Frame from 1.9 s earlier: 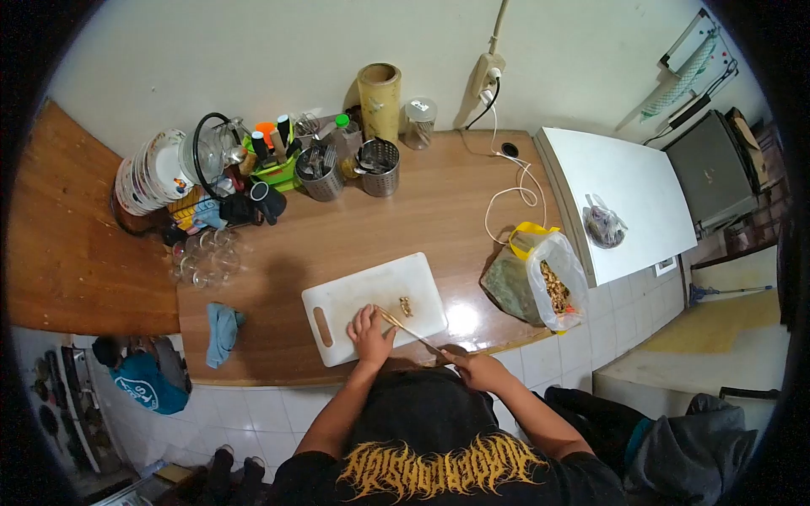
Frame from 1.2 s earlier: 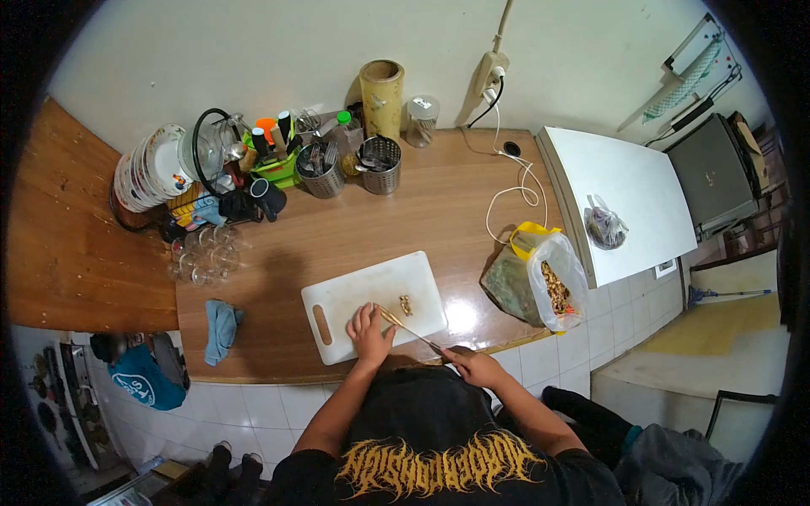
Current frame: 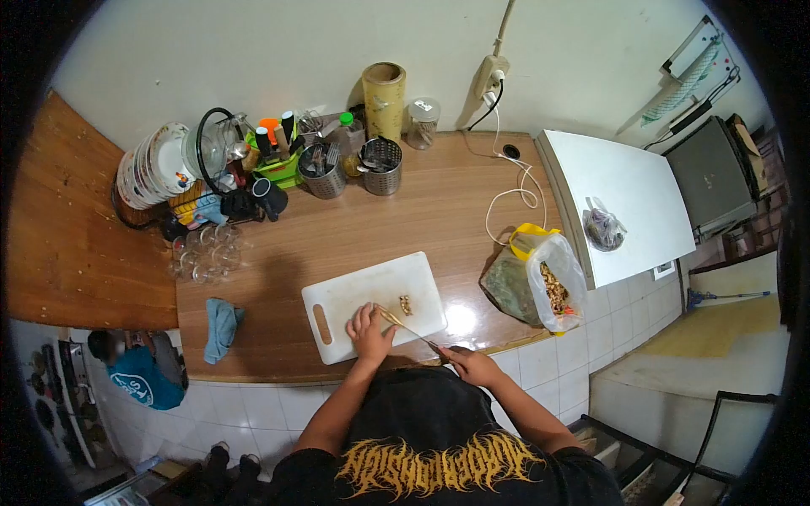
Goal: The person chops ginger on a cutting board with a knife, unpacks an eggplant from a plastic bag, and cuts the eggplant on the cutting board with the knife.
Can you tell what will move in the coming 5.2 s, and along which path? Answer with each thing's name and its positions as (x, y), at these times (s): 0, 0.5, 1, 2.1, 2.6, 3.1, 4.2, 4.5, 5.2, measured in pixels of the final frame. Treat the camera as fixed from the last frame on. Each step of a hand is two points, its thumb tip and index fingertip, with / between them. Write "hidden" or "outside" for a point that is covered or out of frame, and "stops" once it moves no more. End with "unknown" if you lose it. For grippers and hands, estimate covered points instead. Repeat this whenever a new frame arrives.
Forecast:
black-handled kitchen knife: (423, 340) (422, 337) (426, 337) (419, 329) (391, 295) (392, 298) (403, 311) (410, 309) (395, 306)
thin ginger root: (389, 316) (387, 313) (387, 311) (382, 316) (390, 328) (389, 326) (392, 339) (396, 340) (398, 328)
left hand: (397, 328)/(378, 307) (392, 321)/(378, 307) (392, 315)/(378, 307) (387, 320)/(372, 311) (390, 328)/(385, 326) (390, 327)/(386, 324) (376, 342)/(375, 339) (378, 344)/(377, 340) (353, 326)/(352, 323)
right hand: (457, 364)/(442, 346) (457, 365)/(444, 347) (462, 367)/(449, 348) (446, 358)/(443, 340) (403, 335)/(407, 320) (403, 332)/(403, 317) (427, 344)/(428, 328) (434, 344)/(433, 328) (416, 341)/(418, 324)

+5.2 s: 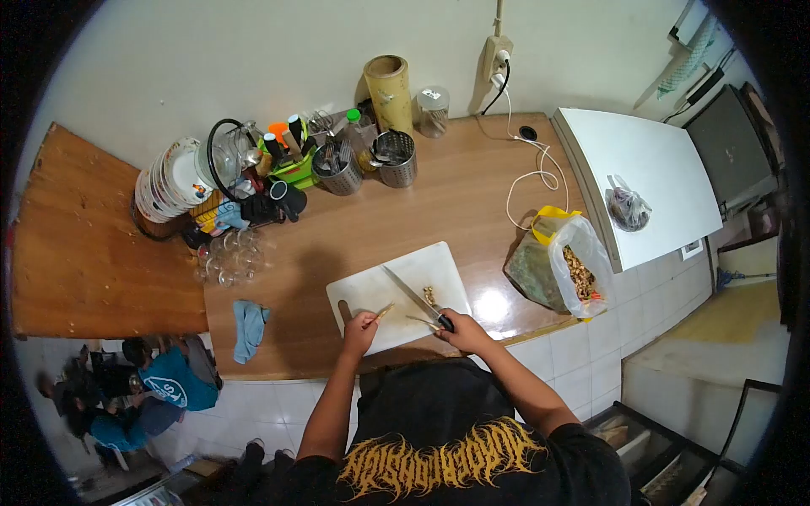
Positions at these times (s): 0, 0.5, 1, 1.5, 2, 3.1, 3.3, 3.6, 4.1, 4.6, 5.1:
black-handled kitchen knife: (418, 299) (418, 287) (420, 316) (416, 302) (414, 291) (410, 296) (409, 293) (407, 292) (402, 291) stops
thin ginger root: (421, 320) (408, 306) (409, 308) hidden hidden hidden hidden hidden (410, 314) hidden hidden
left hand: (378, 320)/(376, 317) (387, 316)/(382, 314) (405, 314)/(408, 314) (402, 318)/(404, 317) (406, 315)/(406, 315) (408, 316)/(409, 314) (409, 316)/(409, 315) (408, 316)/(406, 316) (405, 318)/(404, 319) stops
right hand: (439, 332)/(441, 315) (429, 325)/(435, 310) (419, 348)/(430, 341) (415, 335)/(425, 334) (414, 333)/(421, 328) (423, 324)/(424, 317) (423, 333)/(425, 325) (418, 335)/(423, 326) stops

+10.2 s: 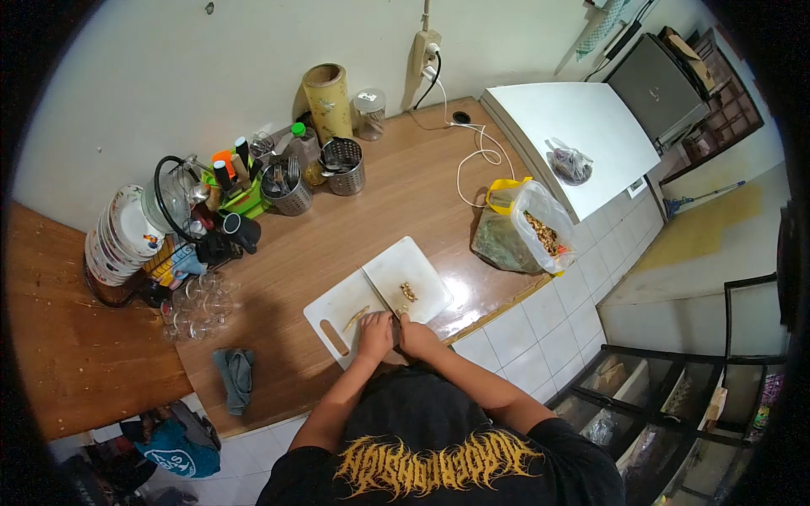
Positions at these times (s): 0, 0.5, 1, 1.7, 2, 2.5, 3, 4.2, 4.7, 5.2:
black-handled kitchen knife: (382, 296) (380, 298) (379, 301) (403, 294) (402, 293) (395, 288) (392, 294) (390, 291) (406, 294) (406, 294)
small purple eggplant: hidden hidden hidden hidden hidden hidden hidden hidden (589, 146) (569, 153)
left hand: (390, 323)/(391, 314) (385, 324)/(385, 319) (389, 321)/(384, 320) (404, 311)/(401, 306) (402, 312)/(400, 309) (400, 313)/(399, 309) (387, 324)/(385, 318) (420, 289)/(415, 291) (469, 252)/(463, 252) (553, 200)/(549, 192)
right hand: (400, 329)/(405, 322) (402, 335)/(405, 328) (401, 336)/(403, 326) (419, 327)/(424, 319) (415, 327)/(422, 321) (408, 324)/(415, 317) (408, 326)/(413, 317) (432, 304)/(431, 296) (599, 163)/(595, 160) (588, 158)/(589, 156)

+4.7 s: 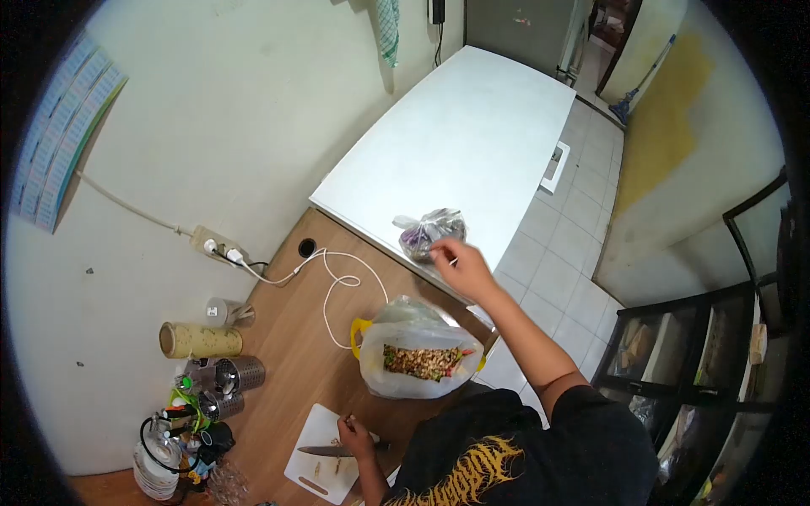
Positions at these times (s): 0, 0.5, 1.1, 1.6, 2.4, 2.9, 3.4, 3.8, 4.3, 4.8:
small clear plastic bag: (430, 237) (425, 238) (419, 254) (362, 404) (348, 421) stops
small purple eggplant: (411, 240) (413, 237) hidden hidden (332, 428) (348, 427) (344, 423) (341, 433) (351, 430) (329, 405)
left hand: (353, 416)/(351, 415) (387, 358)/(381, 349) (412, 356)/(407, 344) (348, 429)/(342, 427) (313, 429)/(314, 429) (322, 433)/(322, 429) (316, 435)/(327, 434) (320, 445)/(322, 439) (334, 451)/(333, 449) (328, 447)/(329, 447)
right hand: (435, 257)/(434, 249) (443, 222)/(445, 216) (430, 231)/(430, 227) (350, 390)/(348, 381) (369, 425)/(367, 420) (369, 422)/(367, 418) (359, 425)/(352, 415) (349, 435)/(342, 424) (352, 439)/(348, 425) (325, 408)/(329, 395)

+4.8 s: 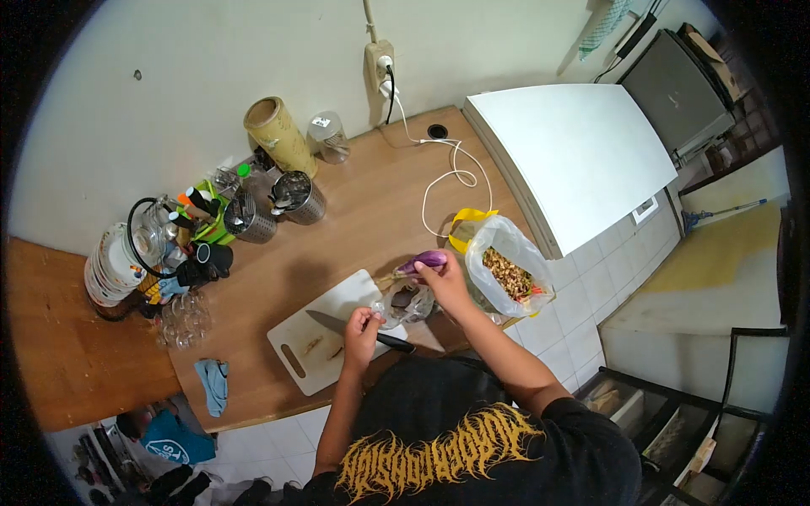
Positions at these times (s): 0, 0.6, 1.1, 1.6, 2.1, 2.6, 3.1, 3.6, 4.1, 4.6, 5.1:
small clear plastic bag: (405, 301) (413, 299) (412, 309) (422, 318) (426, 321) (420, 314) (418, 311) (423, 315) (423, 318) stops
left hand: (377, 314)/(377, 314) (385, 319)/(382, 318) (398, 308)/(400, 307) (413, 310)/(410, 304) (414, 312)/(410, 305) (408, 305)/(410, 306) (404, 309)/(409, 309) (415, 311)/(417, 314) (414, 312)/(412, 313) (420, 306)/(422, 315) (417, 310)/(421, 312)
right hand: (419, 263)/(426, 253) (436, 316)/(441, 306) (420, 318)/(425, 318) (413, 304)/(406, 307) (424, 306)/(413, 306) (421, 313)/(418, 313) (436, 279)/(432, 286) (424, 304)/(417, 298) (425, 303)/(417, 296) (424, 303)/(415, 301) (426, 301)/(414, 302)

